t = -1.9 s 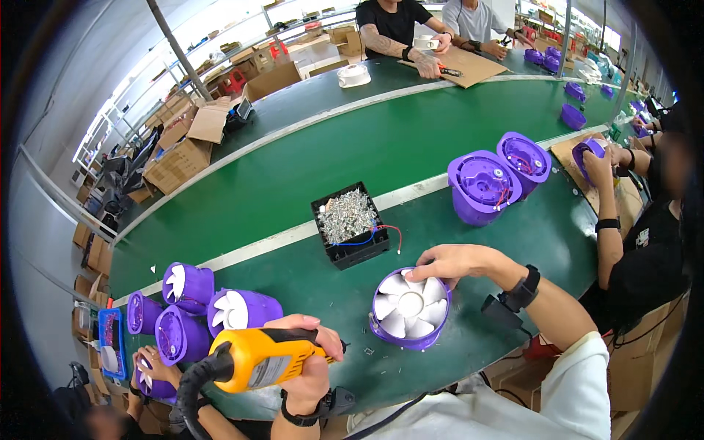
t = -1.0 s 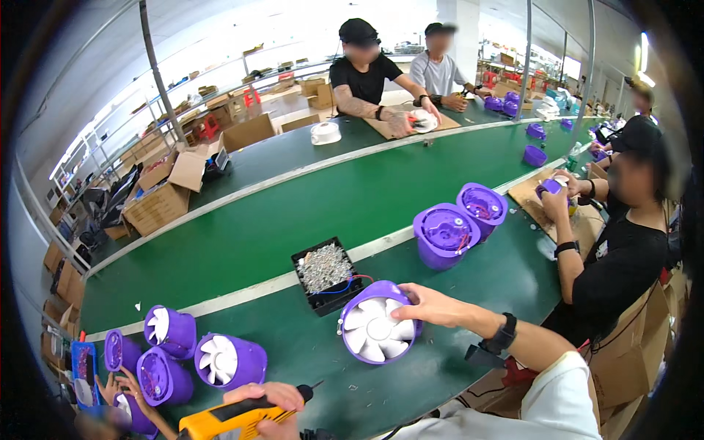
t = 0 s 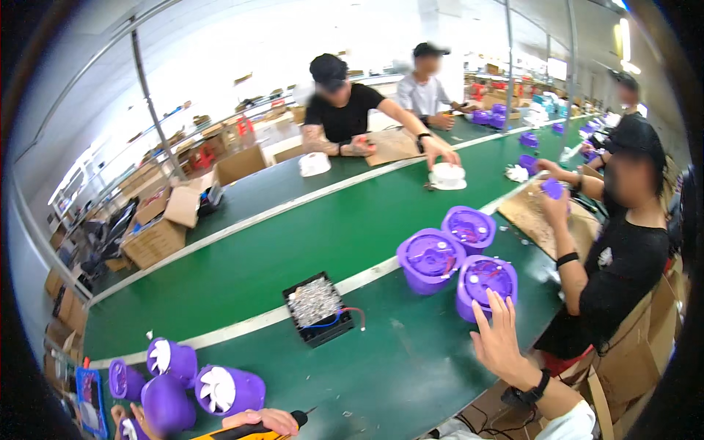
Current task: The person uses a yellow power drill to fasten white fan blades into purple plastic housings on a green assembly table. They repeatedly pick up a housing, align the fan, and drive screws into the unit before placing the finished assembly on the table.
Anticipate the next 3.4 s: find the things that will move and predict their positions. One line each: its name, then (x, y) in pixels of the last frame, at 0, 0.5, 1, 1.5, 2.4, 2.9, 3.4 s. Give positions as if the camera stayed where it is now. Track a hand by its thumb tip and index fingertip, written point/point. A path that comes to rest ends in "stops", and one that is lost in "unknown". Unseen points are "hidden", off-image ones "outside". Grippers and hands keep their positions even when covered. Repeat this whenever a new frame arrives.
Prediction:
yellow power drill: (251, 431) outside outside outside outside outside outside
purple housing with white fan: (229, 392) (223, 396) (259, 381) (304, 381) (297, 377) (289, 380) (289, 380)
left hand: outside/(247, 411) outside outside outside/(232, 433) outside/(231, 423) outside/(237, 426) outside/(237, 432)
right hand: (473, 335)/(470, 314) (234, 405)/(219, 391) (281, 396)/(276, 381) (374, 380)/(367, 346) (335, 391)/(327, 371) (339, 328)/(342, 319) (329, 315)/(333, 306)

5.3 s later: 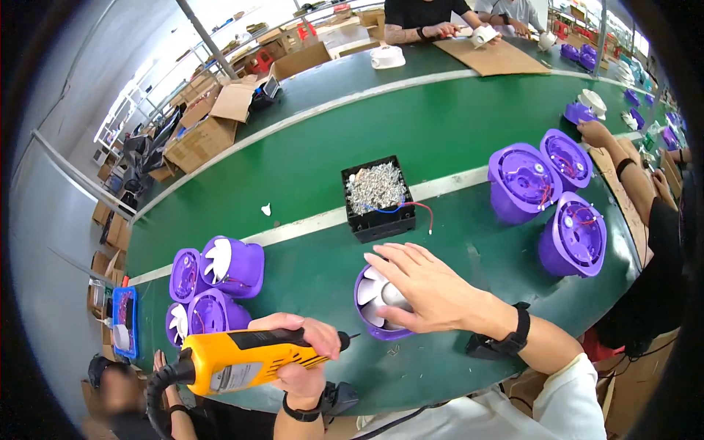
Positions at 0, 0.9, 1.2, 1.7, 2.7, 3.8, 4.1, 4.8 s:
yellow power drill: (253, 357) (277, 341) (288, 339) (262, 345) (311, 381) (304, 340) (282, 364) (353, 381)
purple housing with white fan: (387, 301) (384, 298) (385, 299) (404, 297) (408, 298) (419, 294) (426, 290) (424, 303)
left hand: (281, 378)/(290, 318) (302, 366)/(324, 302) (328, 360)/(340, 309) (284, 367)/(297, 303) (364, 406)/(367, 329) (336, 363)/(338, 302) (312, 387)/(320, 319) (401, 402)/(404, 328)
right hand: (383, 308)/(377, 260) (387, 290)/(373, 261) (386, 294)/(375, 262) (397, 310)/(391, 252) (394, 311)/(392, 264) (395, 300)/(408, 251) (417, 317)/(416, 252) (407, 296)/(402, 266)

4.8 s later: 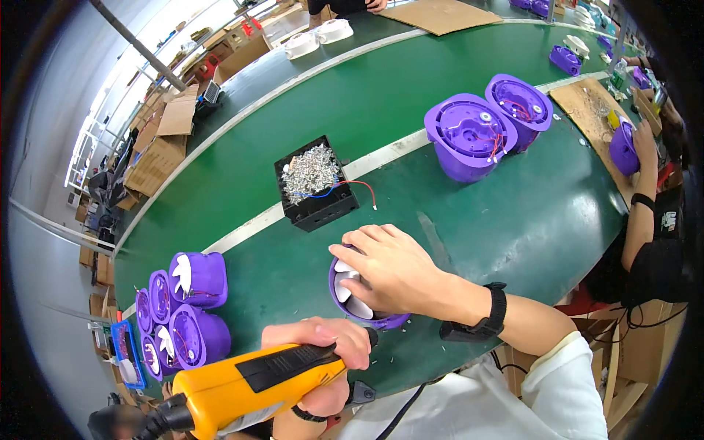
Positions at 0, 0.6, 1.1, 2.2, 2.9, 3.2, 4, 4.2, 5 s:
yellow power drill: (259, 387) (271, 381) (288, 379) (221, 399) (299, 379) (309, 369) (328, 370) (343, 367) (249, 381)
purple housing with white fan: (365, 288) (363, 288) (362, 286) (388, 267) (376, 285) (375, 283) (375, 282) (376, 282) (393, 265)
left hand: (307, 411)/(318, 327) (325, 409)/(330, 325) (357, 398)/(352, 324) (258, 425)/(262, 340) (357, 410)/(365, 317) (373, 402)/(377, 312) (387, 396)/(391, 314) (418, 389)/(407, 314) (278, 411)/(291, 334)
right hand: (354, 281)/(342, 251) (352, 280)/(343, 250) (351, 280)/(339, 252) (371, 291)/(393, 217) (368, 274)/(364, 246) (365, 271)/(365, 247) (367, 267)/(360, 248) (366, 268)/(360, 245) (388, 265)/(400, 202)

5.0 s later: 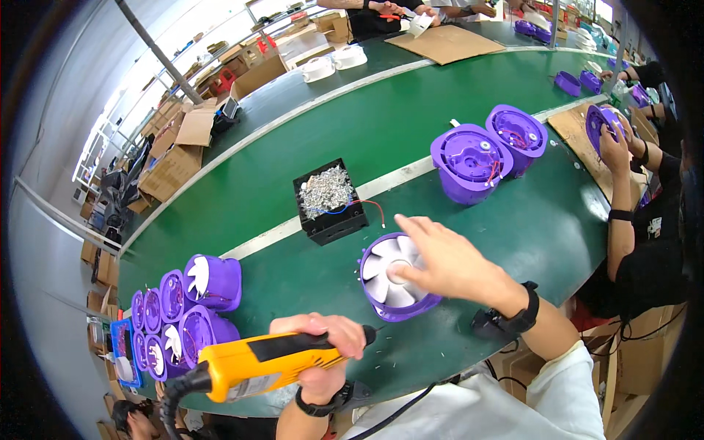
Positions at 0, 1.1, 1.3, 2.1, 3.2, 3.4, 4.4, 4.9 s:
yellow power drill: (275, 360) (280, 330) (284, 328) (260, 362) (248, 363) (268, 357) (278, 347) (281, 347)
purple housing with white fan: (398, 277) (398, 281) (396, 284) (455, 228) (495, 251) (495, 251) (495, 251) (543, 214)
purple plastic ring: hidden hidden hidden (449, 282) (569, 202) (551, 208) (473, 61) (473, 61)
left hand: (300, 386)/(314, 321) (307, 337)/(307, 299) (308, 335)/(307, 298) (264, 380)/(268, 335) (265, 387)/(261, 336) (267, 384)/(264, 334) (272, 377)/(267, 330) (268, 378)/(264, 332)
right hand: (395, 273)/(406, 219) (399, 249)/(419, 246) (394, 261)/(415, 244) (482, 263)/(490, 209) (559, 205)/(542, 196) (557, 215)/(539, 211) (486, 221)/(513, 187) (534, 250)/(539, 218)

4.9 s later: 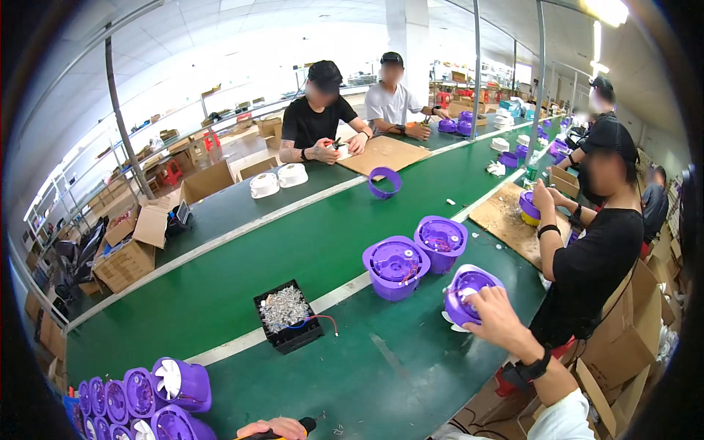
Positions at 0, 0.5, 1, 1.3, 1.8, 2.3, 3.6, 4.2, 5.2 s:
yellow power drill: (280, 433) (271, 435) outside outside outside outside (297, 421) (307, 412) outside
purple housing with white fan: (180, 384) (180, 384) (180, 384) (179, 382) (252, 385) (299, 387) (323, 383) (324, 382) (334, 391)
left hand: outside/(261, 425) outside/(252, 426) outside outside outside outside (338, 426)/(319, 389) (349, 414)/(330, 385) outside/(273, 433)
right hand: (470, 326)/(469, 301) (450, 336)/(448, 324) (234, 395)/(222, 385) (195, 390)/(188, 380) (267, 404)/(266, 396) (322, 413)/(326, 403) (324, 371)/(302, 360) (322, 375)/(302, 361) (333, 367)/(321, 360)

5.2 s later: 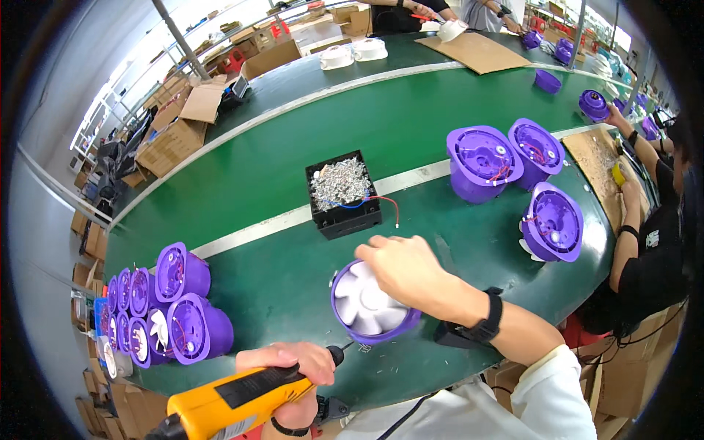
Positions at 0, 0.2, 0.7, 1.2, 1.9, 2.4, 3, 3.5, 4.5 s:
yellow power drill: (242, 398) (250, 398) (252, 381) (250, 369) (258, 335) (260, 331) (249, 345) (263, 386) (319, 373)
purple housing with white fan: (374, 300) (354, 295) (356, 295) (356, 294) (358, 296) (391, 298) (390, 293) (392, 293) hidden
left hand: (281, 419)/(278, 355) (291, 424)/(291, 354) (293, 401)/(293, 334) (289, 386)/(297, 325) (301, 362)/(299, 307) (296, 348)/(291, 293) (281, 362)/(286, 297) (308, 420)/(317, 336) (372, 402)/(369, 324)
right hand: (380, 268)/(368, 257) (387, 267)/(363, 239) (376, 264)/(350, 242) (375, 264)/(350, 242) (379, 265)/(356, 241) (374, 273)/(369, 247) (391, 262)/(382, 254) (390, 251)/(379, 237) unknown

